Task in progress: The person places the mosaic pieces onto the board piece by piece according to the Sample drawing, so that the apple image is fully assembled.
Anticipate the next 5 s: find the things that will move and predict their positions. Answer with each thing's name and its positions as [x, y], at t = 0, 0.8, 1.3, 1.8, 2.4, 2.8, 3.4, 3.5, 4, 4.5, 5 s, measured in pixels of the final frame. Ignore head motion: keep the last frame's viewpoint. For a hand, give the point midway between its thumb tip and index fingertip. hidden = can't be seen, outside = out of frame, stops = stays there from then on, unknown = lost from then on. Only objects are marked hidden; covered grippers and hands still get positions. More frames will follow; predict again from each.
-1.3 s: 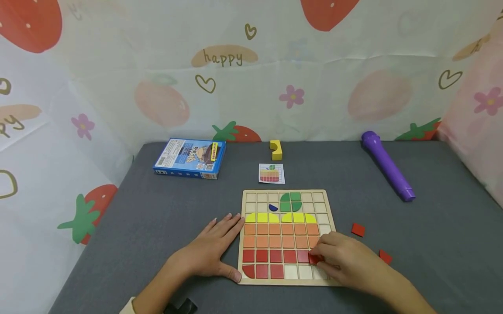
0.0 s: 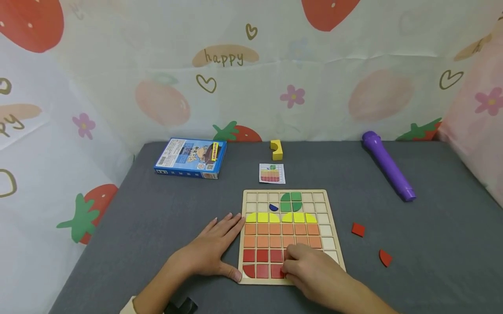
red square mosaic tile: [358, 229] [358, 229] [357, 229] [354, 232] [300, 271] [303, 271] stops
red quarter-circle mosaic tile: [385, 258] [385, 258] [385, 258] [385, 258] [385, 258] [385, 258] [385, 258] [384, 257] [372, 259] [359, 262] [344, 264]
right hand: [280, 267] [339, 228] [342, 225] [337, 230] [296, 265] [297, 269] [357, 250] [365, 251] [363, 256] [348, 257] [332, 255]

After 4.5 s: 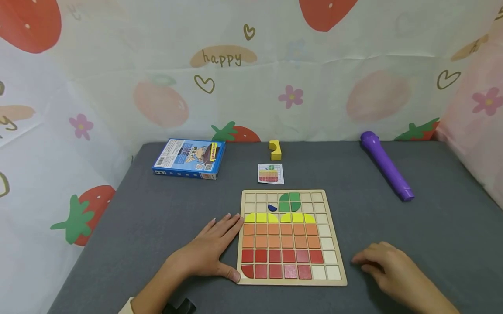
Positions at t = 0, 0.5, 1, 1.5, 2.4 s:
red quarter-circle mosaic tile: [357, 261] [342, 263] [315, 270] [323, 268] hidden
right hand: [347, 257] [331, 255] [309, 261] [316, 259] unknown

